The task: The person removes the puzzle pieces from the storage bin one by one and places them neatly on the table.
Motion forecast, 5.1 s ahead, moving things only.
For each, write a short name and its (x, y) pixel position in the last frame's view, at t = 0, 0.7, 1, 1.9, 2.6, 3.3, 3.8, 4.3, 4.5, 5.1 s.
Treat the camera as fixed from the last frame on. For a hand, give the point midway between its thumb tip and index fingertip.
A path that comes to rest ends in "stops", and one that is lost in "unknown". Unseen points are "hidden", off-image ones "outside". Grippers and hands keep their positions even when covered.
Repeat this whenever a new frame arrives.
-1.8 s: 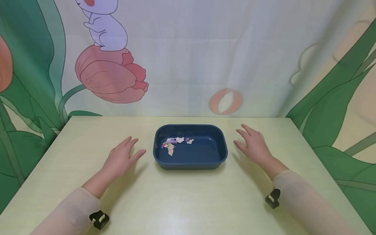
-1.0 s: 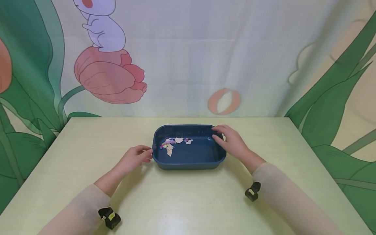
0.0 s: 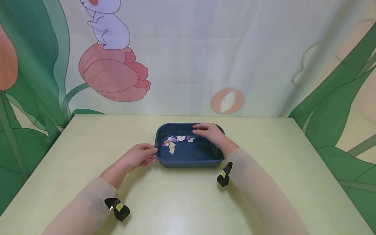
small white puzzle piece: (191, 140) (191, 140) (191, 140) (191, 143) (190, 147) (191, 145) (191, 137) (202, 136) (208, 135) (220, 136)
right hand: (193, 129) (194, 140) (193, 142) (193, 143) (189, 147) (190, 144) (190, 137) (201, 136) (206, 135) (217, 136)

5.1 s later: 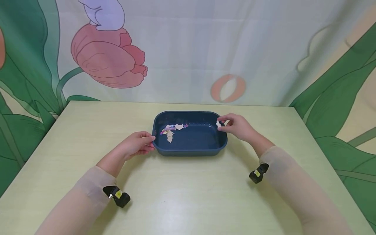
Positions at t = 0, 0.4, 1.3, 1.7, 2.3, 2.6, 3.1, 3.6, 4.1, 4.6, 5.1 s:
small white puzzle piece: (219, 124) (225, 123) (238, 127) (240, 131) (242, 131) stops
right hand: (215, 124) (219, 123) (233, 126) (235, 130) (236, 129) (237, 128) (236, 117) (217, 116) (204, 116) (188, 118) (184, 122)

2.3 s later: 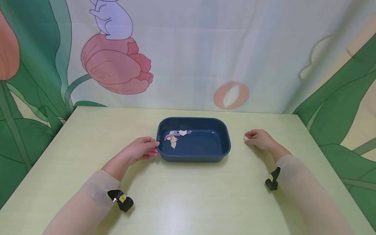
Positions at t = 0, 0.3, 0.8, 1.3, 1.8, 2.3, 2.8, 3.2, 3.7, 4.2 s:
right hand: (240, 136) (241, 135) (240, 124) (220, 123) (208, 122) (192, 124) (187, 128) (190, 131) (191, 135) (190, 137)

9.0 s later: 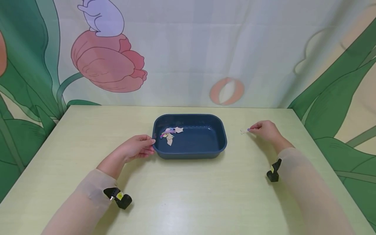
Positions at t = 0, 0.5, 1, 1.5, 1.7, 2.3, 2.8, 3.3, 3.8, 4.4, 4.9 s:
right hand: (244, 129) (246, 131) (246, 126) (231, 119) (223, 117) (197, 120) (183, 125) (182, 133) (179, 133) (182, 131) (181, 135)

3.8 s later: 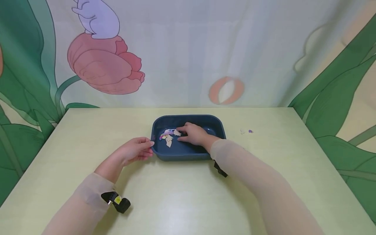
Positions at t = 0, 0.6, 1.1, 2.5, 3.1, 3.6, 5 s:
cream patterned puzzle piece: (177, 133) (178, 134) (178, 138) (189, 132) (197, 130) (204, 130) (227, 128)
right hand: (178, 134) (181, 132) (180, 136) (191, 131) (198, 129) (205, 130) (226, 128)

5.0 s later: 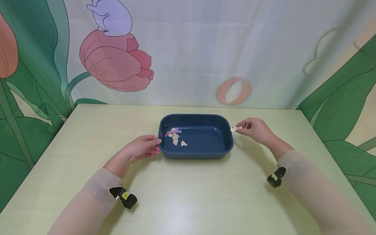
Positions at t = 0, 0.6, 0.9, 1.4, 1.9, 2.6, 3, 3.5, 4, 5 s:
cream patterned puzzle piece: (234, 129) (250, 129) (258, 130) (267, 131) stops
right hand: (233, 128) (248, 129) (254, 130) (262, 130) (263, 132) (256, 122) (232, 117) (202, 124) (187, 134) (187, 139)

